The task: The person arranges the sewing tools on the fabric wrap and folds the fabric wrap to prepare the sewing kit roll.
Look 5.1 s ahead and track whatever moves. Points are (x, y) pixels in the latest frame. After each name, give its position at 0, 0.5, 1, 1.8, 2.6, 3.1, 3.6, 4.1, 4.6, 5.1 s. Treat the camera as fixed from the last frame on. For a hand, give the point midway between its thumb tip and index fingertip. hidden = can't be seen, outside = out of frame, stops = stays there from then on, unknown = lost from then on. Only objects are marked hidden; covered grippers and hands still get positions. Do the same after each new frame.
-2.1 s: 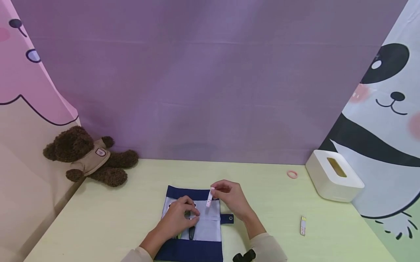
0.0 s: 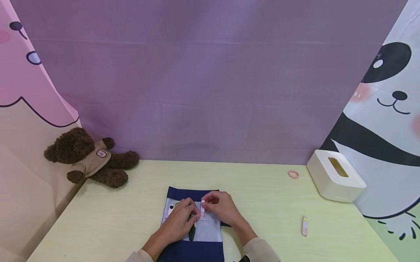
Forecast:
small pink needle case: (203, 210) (201, 212) (202, 214) (201, 216) (201, 216) (201, 217) stops
right hand: (211, 200) (209, 202) (209, 204) (209, 206) (209, 207) (209, 206) (209, 208) (217, 202) (293, 198) (309, 213)

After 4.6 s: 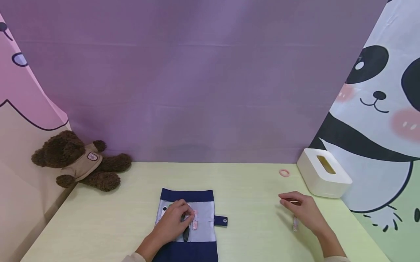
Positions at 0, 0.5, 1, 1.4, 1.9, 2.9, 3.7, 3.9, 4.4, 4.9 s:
small pink needle case with yellow end: (295, 223) (295, 223) (296, 222) (290, 219) (254, 204) (210, 202) (211, 210) stops
left hand: (203, 213) (203, 213) (203, 213) (207, 212) (215, 214) stops
right hand: (284, 196) (299, 209) (298, 211) (294, 207) (261, 193) (218, 192) (219, 198) stops

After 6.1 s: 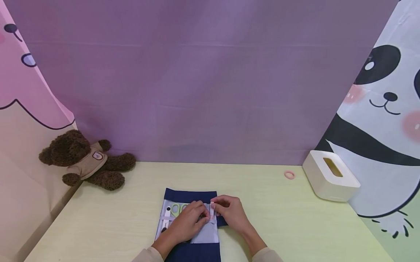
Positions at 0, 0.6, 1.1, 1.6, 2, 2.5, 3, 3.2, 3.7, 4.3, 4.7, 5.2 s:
navy fabric tool wrap: (190, 227) (190, 227) (190, 227) (190, 227) (190, 227) (190, 227) (190, 227) (190, 227) (190, 227) (190, 223) (194, 220) (201, 219)
small pink needle case: hidden hidden hidden hidden hidden hidden (198, 222) (198, 222) (198, 222) (199, 219) (202, 210) (205, 207)
small pink needle case with yellow end: (212, 212) (211, 212) (212, 212) (212, 218) (212, 220) (212, 222) (212, 222) (212, 222) (212, 222) (213, 217) (212, 204) (210, 196)
left hand: (218, 215) (217, 215) (218, 216) (217, 215) (218, 215) (217, 214) (207, 203) (188, 192) (179, 191) (177, 193) (170, 205) (174, 222)
right hand: (219, 201) (218, 201) (219, 201) (218, 205) (218, 208) (218, 210) (223, 205) (227, 214) (219, 251) (223, 247) (237, 224) (243, 204)

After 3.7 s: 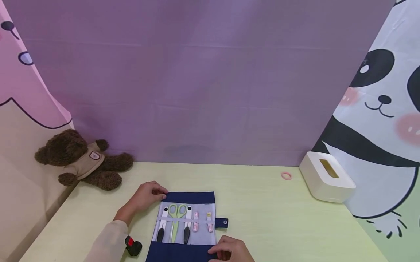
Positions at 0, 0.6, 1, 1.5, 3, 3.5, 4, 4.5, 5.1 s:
navy fabric tool wrap: (187, 227) (187, 223) (191, 220) (199, 219) (206, 218) (205, 216) (206, 209) stops
small pink needle case: (196, 222) (197, 219) (199, 211) (203, 207) (205, 206) (205, 206) (205, 204) stops
small pink needle case with yellow end: (210, 223) (210, 218) (210, 204) (208, 196) (204, 194) (204, 195) (205, 193) stops
left hand: (176, 192) (174, 193) (168, 205) (172, 222) (189, 241) (187, 229) (185, 209) (193, 210) (197, 214)
right hand: (216, 252) (220, 247) (234, 224) (240, 204) (238, 234) (240, 228) (239, 212) stops

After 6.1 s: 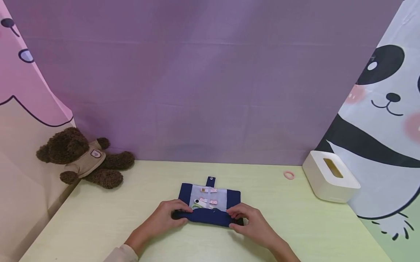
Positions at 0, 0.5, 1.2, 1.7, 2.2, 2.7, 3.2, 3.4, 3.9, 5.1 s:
small pink needle case with yellow end: (209, 190) (205, 195) (204, 199) hidden hidden hidden hidden hidden hidden hidden
left hand: (200, 212) (201, 208) (195, 203) (198, 202) (197, 205) (201, 205) (203, 202) (204, 201) (205, 205) (206, 208)
right hand: (235, 216) (234, 215) (233, 202) (230, 201) (228, 198) (227, 194) (223, 194) (222, 193) (225, 203) (217, 192)

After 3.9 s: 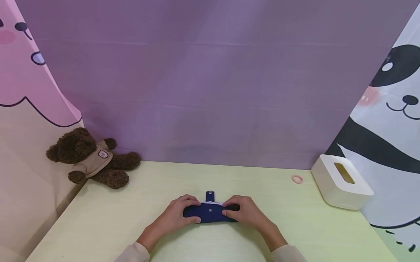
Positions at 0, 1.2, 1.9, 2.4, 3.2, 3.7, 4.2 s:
right hand: (230, 207) (222, 194) (221, 194) (221, 203) (220, 208) (217, 205) (217, 207)

